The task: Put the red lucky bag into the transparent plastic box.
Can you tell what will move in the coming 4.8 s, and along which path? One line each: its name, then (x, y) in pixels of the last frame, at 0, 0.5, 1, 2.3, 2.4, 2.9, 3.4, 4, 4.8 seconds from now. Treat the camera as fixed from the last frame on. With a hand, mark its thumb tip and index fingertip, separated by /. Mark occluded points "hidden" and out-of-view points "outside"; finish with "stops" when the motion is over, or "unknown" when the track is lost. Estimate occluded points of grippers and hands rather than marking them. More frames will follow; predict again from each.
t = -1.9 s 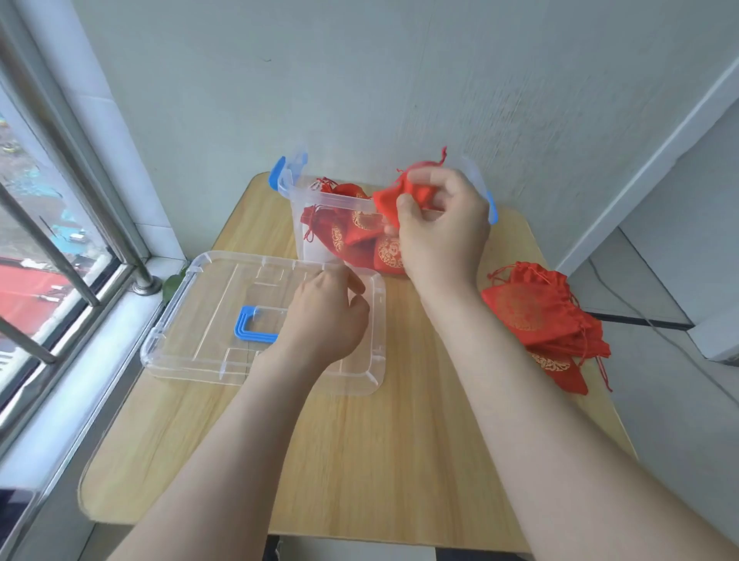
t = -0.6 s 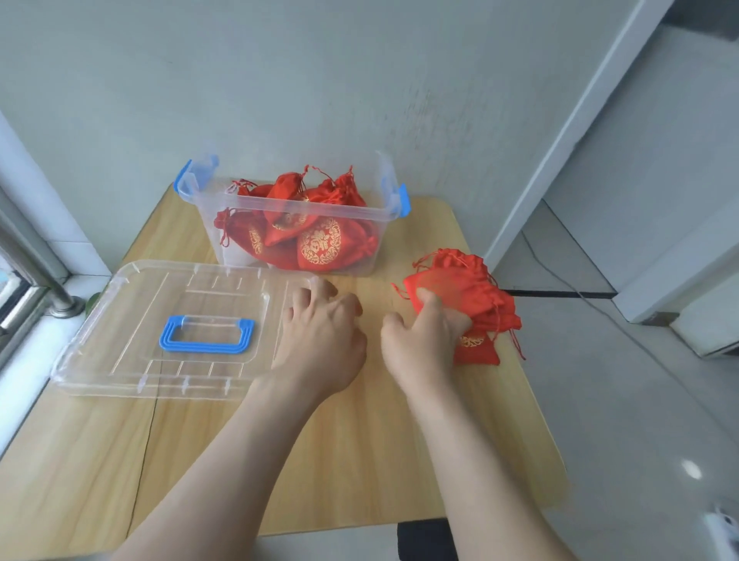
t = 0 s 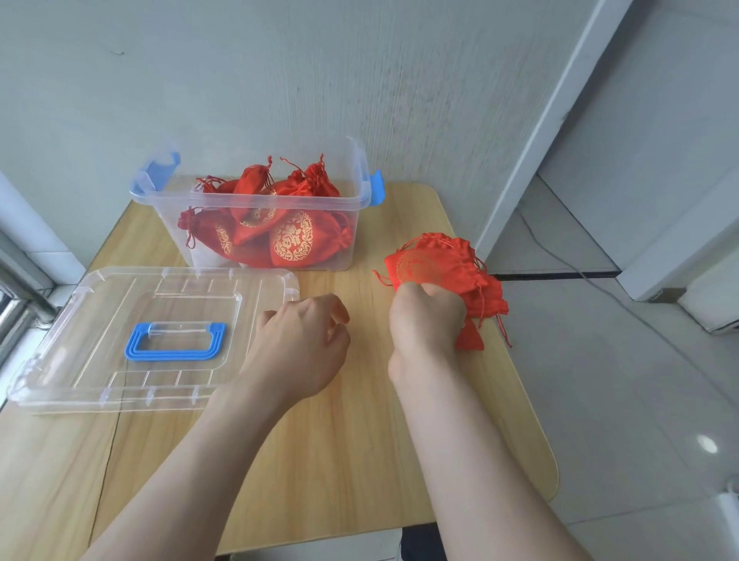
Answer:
red drawstring lucky bag: (439, 273) (391, 276) (339, 284) (315, 269) (315, 268) (312, 267) (309, 265) (308, 279) (310, 329)
left hand: (336, 321)/(346, 317) (332, 320)/(343, 316) (293, 277)/(313, 298) (285, 247)/(290, 254) (288, 248)/(290, 247) (249, 234)/(273, 239) (222, 234)/(257, 236) (194, 240)/(226, 233) (282, 283)/(309, 253)
right hand: (402, 295)/(421, 290) (373, 306)/(371, 310) (350, 274)/(356, 268) (338, 248)/(334, 264) (342, 231)/(337, 266) (344, 234)/(331, 244) (378, 225)/(342, 238) (389, 249)/(370, 249) (310, 270)/(306, 304)

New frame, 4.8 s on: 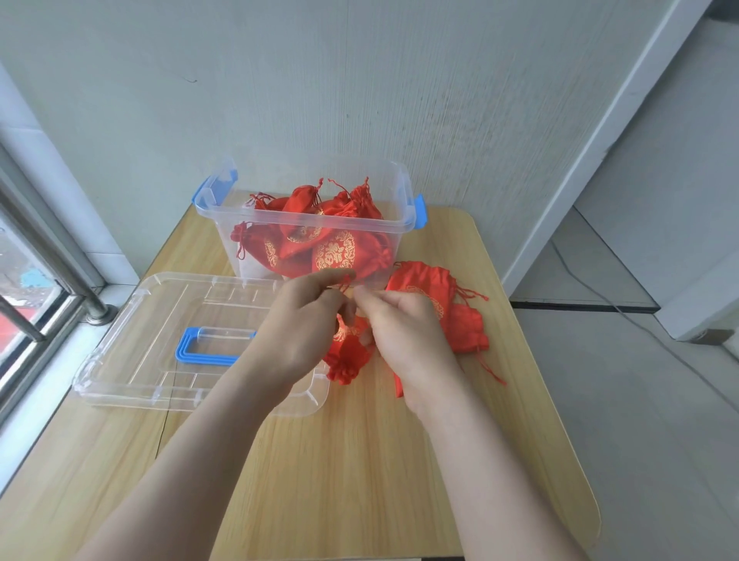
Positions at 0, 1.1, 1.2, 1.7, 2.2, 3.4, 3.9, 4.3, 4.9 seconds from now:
red drawstring lucky bag: (348, 345) (354, 334) (355, 333) (359, 336) (353, 332) (355, 310) (350, 310) (349, 317) (351, 325)
left hand: (328, 299)/(355, 272) (342, 329)/(345, 346) (339, 327)/(342, 344) (361, 333)/(357, 350) (352, 312)/(355, 334) (346, 303)/(355, 321) (259, 312)/(257, 332) (279, 340)/(297, 320) (366, 382)/(347, 362)
right hand: (357, 288)/(350, 321) (388, 294)/(382, 325) (385, 290)/(385, 324) (366, 290)/(358, 301) (343, 334)/(347, 306) (367, 290)/(359, 295) (396, 332)/(384, 338) (381, 337)/(372, 333) (383, 347)/(376, 338)

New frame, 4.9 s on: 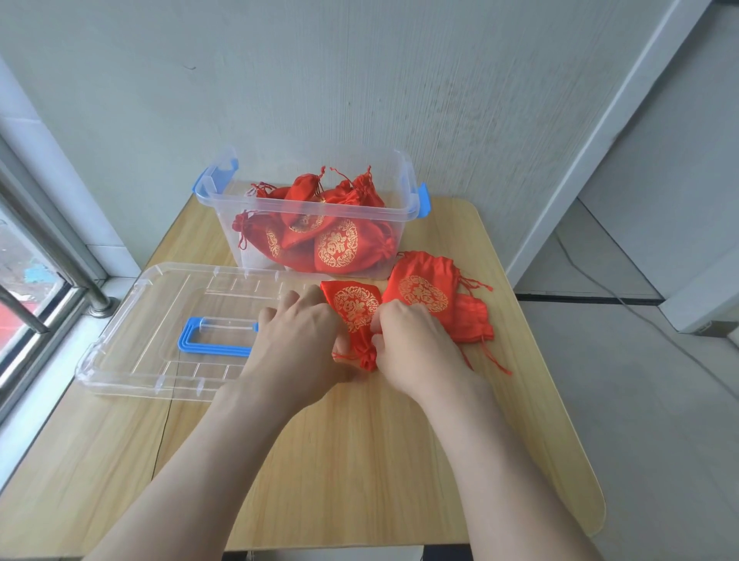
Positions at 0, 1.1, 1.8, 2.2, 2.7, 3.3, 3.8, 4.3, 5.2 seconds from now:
red drawstring lucky bag: (354, 315) (353, 305) (342, 313) (351, 318) (358, 323) (352, 305) (340, 299) (346, 302) (332, 290)
left hand: (370, 371)/(350, 351) (336, 292)/(307, 332) (328, 264)/(334, 295) (337, 274)/(340, 308) (339, 286)/(339, 314) (364, 319)/(368, 323) (347, 333)/(351, 344) (343, 309)/(352, 327) (347, 310)/(349, 310)
right hand: (387, 336)/(379, 328) (372, 303)/(403, 327) (351, 308)/(357, 308) (331, 295)/(331, 308) (353, 311)/(357, 327) (375, 291)/(380, 309) (363, 286)/(354, 288) (372, 294)/(357, 261) (356, 299)/(336, 298)

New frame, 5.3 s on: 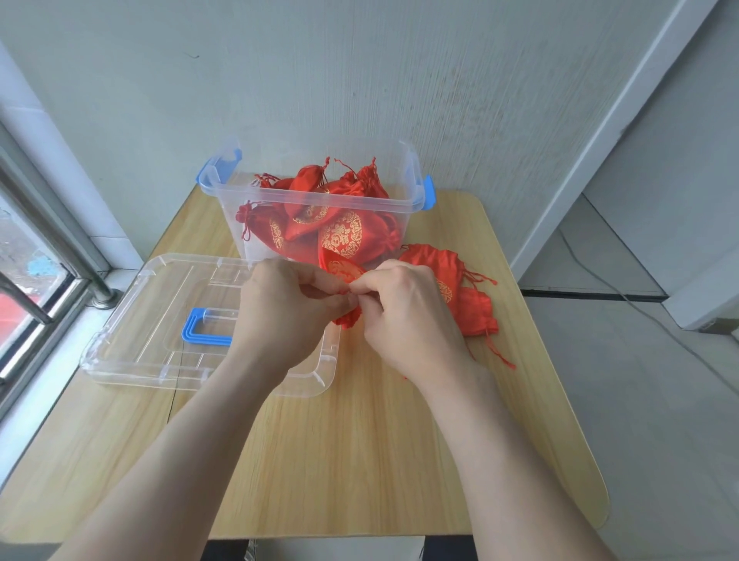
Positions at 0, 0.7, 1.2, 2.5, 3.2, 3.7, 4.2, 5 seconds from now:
red drawstring lucky bag: (342, 281) (371, 281) (370, 279) (351, 302) (349, 296) (348, 302) (348, 290) (336, 215)
left hand: (350, 298)/(350, 299) (349, 289)/(353, 279) (358, 292)/(362, 295) (341, 243)/(343, 296) (337, 262)/(332, 292) (318, 263)/(331, 275) (315, 293)/(346, 274) (264, 237)/(273, 266)
right hand: (365, 291)/(346, 291) (366, 302)/(366, 299) (367, 300)/(369, 298) (360, 303)/(356, 295) (355, 312)/(356, 303) (372, 314)/(360, 318) (368, 268)/(366, 270) (371, 197)/(386, 192)

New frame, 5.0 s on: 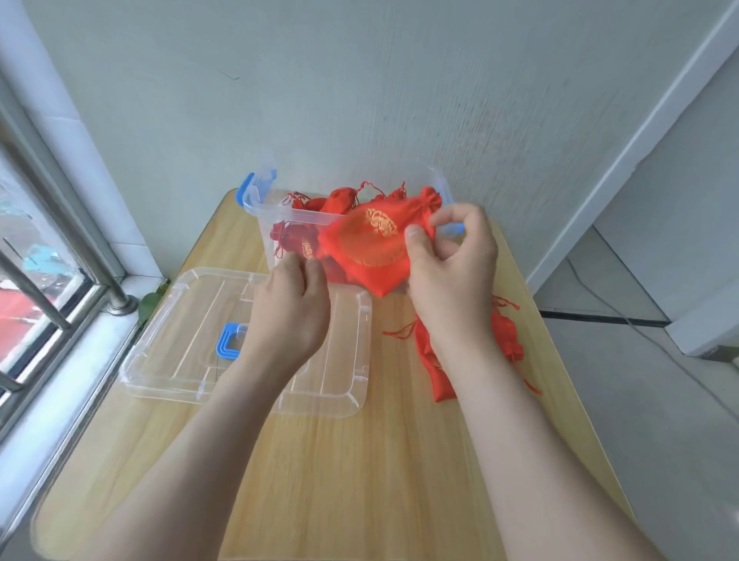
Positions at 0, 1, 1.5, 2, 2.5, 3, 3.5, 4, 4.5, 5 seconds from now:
red drawstring lucky bag: (376, 241) (349, 198) stops
red drawstring lucky bag: (475, 301) (475, 301) (455, 307) (460, 298) (392, 320) (405, 327) (414, 318) (416, 314) (401, 307) (394, 313)
left hand: (307, 260)/(312, 287) (340, 327)/(347, 318) (398, 339)/(405, 335) (384, 277)/(404, 305) (368, 280)/(379, 293) (377, 262)/(373, 281) (365, 243)/(364, 286) (335, 241)/(368, 256) (321, 252)/(344, 258) (322, 245)/(346, 254)
right hand: (415, 227)/(431, 223) (393, 266)/(397, 253) (443, 316)/(439, 295) (489, 284)/(471, 288) (425, 333)/(394, 322) (434, 277)/(438, 326) (436, 271)/(430, 273) (460, 264)/(439, 281) (497, 276)/(461, 280) (429, 314)/(434, 311)

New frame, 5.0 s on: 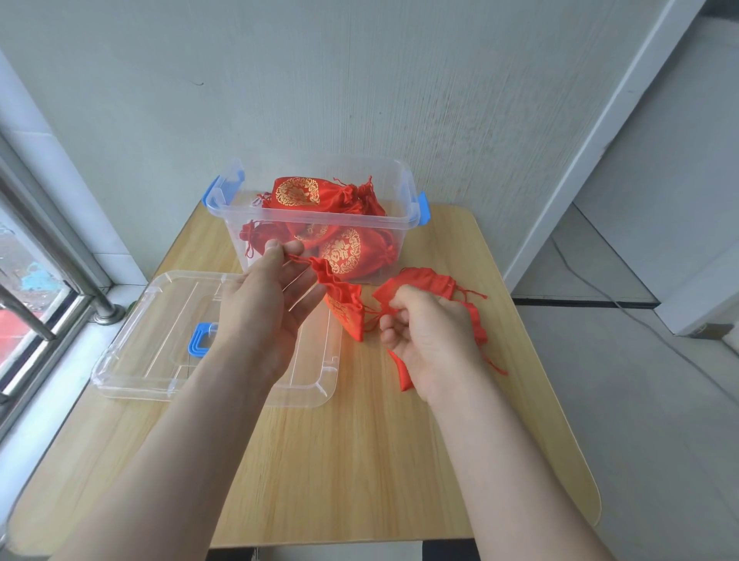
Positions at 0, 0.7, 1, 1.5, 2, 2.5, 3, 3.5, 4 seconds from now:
red drawstring lucky bag: (343, 301) (347, 302) (341, 313) (334, 332) (330, 346) (340, 349) (335, 349) (343, 351) (347, 366)
left hand: (280, 240)/(303, 248) (267, 249)/(288, 260) (261, 246)/(283, 259) (315, 256)/(338, 274) (322, 319)/(336, 288) (343, 320)/(345, 336) (331, 318)/(335, 328) (352, 334)/(353, 353) (367, 342)/(363, 365)
right hand: (390, 302)/(395, 299) (442, 288)/(437, 266) (414, 285)/(398, 268) (343, 344)/(328, 345) (353, 311)/(352, 340) (374, 301)/(365, 306) (361, 377)/(373, 390) (374, 292)/(383, 335) (375, 291)/(392, 330)

